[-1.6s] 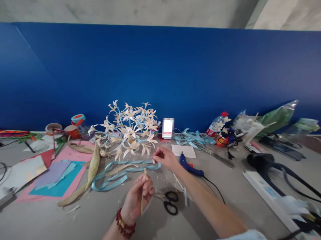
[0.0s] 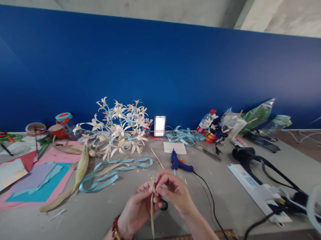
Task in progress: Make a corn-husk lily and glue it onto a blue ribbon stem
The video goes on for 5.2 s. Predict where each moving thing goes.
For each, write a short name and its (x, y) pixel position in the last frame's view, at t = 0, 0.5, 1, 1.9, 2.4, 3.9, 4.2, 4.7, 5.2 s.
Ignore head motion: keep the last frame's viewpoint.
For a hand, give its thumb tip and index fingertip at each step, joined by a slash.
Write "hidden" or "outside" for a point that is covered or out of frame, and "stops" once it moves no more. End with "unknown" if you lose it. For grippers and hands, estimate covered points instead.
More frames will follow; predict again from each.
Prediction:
blue hot glue gun: (178, 163) (178, 163) (178, 163) (178, 163) (178, 163) (178, 163) (178, 163) (175, 161) (183, 153)
corn-husk lily with thin stalk: (152, 189) (153, 190) (153, 188) (153, 190) (154, 190) (146, 181) (138, 177) (140, 176) (142, 176)
left hand: (154, 188)/(154, 190) (154, 188)/(154, 194) (155, 187)/(155, 192) (155, 190)/(154, 194) (155, 190)/(156, 195) (145, 187)/(144, 191) (139, 181)/(139, 185) (141, 180)/(140, 183) (143, 181)/(142, 184)
right hand: (159, 186)/(160, 188) (161, 179)/(161, 183) (162, 179)/(161, 182) (161, 180)/(161, 180) (160, 180)/(159, 180) (164, 181)/(163, 184) (171, 169)/(169, 171) (187, 169)/(181, 158) (185, 158)/(182, 158)

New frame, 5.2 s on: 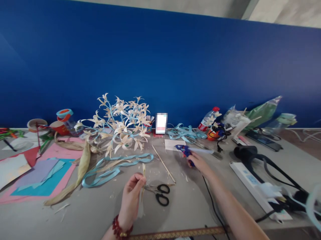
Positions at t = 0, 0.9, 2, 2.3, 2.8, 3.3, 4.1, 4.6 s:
blue hot glue gun: (186, 151) (171, 195) (170, 194) (170, 194) (172, 195) (172, 194) (181, 160) (181, 161)
corn-husk lily with thin stalk: (144, 173) (149, 173) (148, 173) (148, 174) (149, 174) (148, 173) (130, 175) (140, 178)
left hand: (144, 178)/(143, 181) (149, 177)/(148, 182) (149, 178)/(148, 182) (149, 177)/(148, 182) (149, 177)/(148, 181) (148, 178)/(148, 182) (130, 180)/(129, 182) (140, 183)/(140, 188)
right hand: (186, 156)/(183, 155) (170, 195)/(171, 192) (169, 196)/(172, 192) (169, 196)/(172, 194) (170, 198)/(171, 194) (171, 197)/(173, 196) (187, 166)/(185, 159) (142, 144)/(143, 142)

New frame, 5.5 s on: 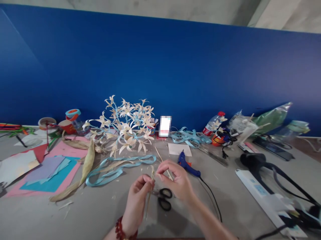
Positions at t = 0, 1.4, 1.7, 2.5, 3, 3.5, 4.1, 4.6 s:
corn-husk lily with thin stalk: (152, 177) (154, 179) (154, 179) (154, 179) (155, 186) (155, 185) (160, 184) (158, 182)
left hand: (152, 179)/(151, 184) (155, 182)/(154, 187) (155, 182)/(154, 188) (154, 183)/(153, 188) (156, 188)/(157, 192) (156, 191)/(155, 193) (160, 191)/(159, 191) (156, 187)/(157, 191)
right hand: (158, 173)/(159, 176) (160, 176)/(158, 174) (160, 176)/(158, 174) (159, 177)/(157, 173) (167, 183)/(164, 182) (157, 190)/(157, 190) (159, 188)/(162, 189) (189, 171)/(186, 162)

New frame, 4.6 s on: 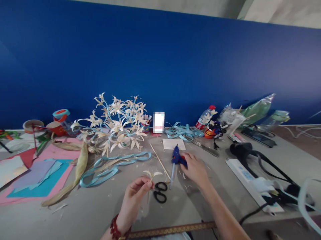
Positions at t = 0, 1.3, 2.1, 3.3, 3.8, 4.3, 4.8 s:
blue hot glue gun: (178, 157) (186, 154) (173, 189) (172, 188) (171, 190) (173, 182) (176, 155)
corn-husk lily with thin stalk: (152, 177) (153, 172) (147, 171) (147, 169) (147, 170) (145, 168) (130, 173)
left hand: (150, 182)/(152, 186) (153, 176)/(154, 179) (148, 174)/(148, 179) (147, 174)/(148, 179) (147, 174)/(148, 179) (144, 174)/(144, 178) (129, 177)/(131, 180)
right hand: (182, 164)/(179, 156) (186, 159)/(182, 162) (171, 193)/(169, 191) (170, 192)/(172, 191) (169, 194)/(172, 194) (172, 186)/(174, 187) (182, 160)/(181, 154)

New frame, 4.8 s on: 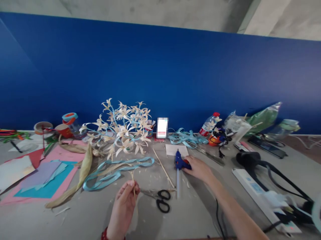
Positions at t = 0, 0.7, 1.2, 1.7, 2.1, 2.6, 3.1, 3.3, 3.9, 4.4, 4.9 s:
corn-husk lily with thin stalk: (133, 179) (133, 176) (150, 174) (155, 178) (154, 179) (154, 180) (155, 181) (156, 181) (156, 185) (157, 190) (149, 181)
left hand: (133, 183)/(134, 185) (133, 183)/(134, 187) (149, 179)/(150, 185) (154, 182)/(155, 188) (154, 182)/(154, 188) (154, 183)/(155, 189) (155, 186)/(155, 190) (155, 186)/(156, 191) (156, 190)/(156, 195) (157, 192)/(159, 200) (152, 187)/(152, 190)
right hand: (186, 168)/(185, 161) (142, 152)/(143, 151) (161, 172)/(160, 172) (161, 174)/(160, 175) (160, 174)/(159, 176) (159, 175)/(157, 176) (162, 181)/(160, 174) (162, 180)/(159, 173) (165, 183)/(162, 176) (164, 192)/(162, 178) (163, 190)/(160, 185)

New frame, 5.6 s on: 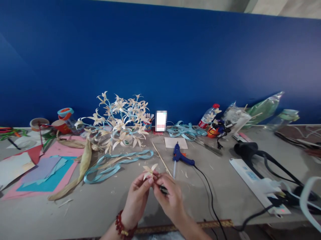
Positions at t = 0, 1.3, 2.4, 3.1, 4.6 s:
blue hot glue gun: (180, 155) (193, 156) (177, 185) (177, 188) (179, 157)
corn-husk lily with thin stalk: (151, 173) (150, 167) (151, 167) (150, 168) (128, 166)
left hand: (152, 179)/(152, 176) (149, 174)/(150, 177) (150, 174)/(151, 179) (149, 175)/(151, 179) (130, 175)/(130, 177)
right hand: (155, 184)/(155, 189) (186, 159)/(183, 163) (173, 189)/(177, 190) (173, 190)/(177, 193) (183, 157)/(183, 156)

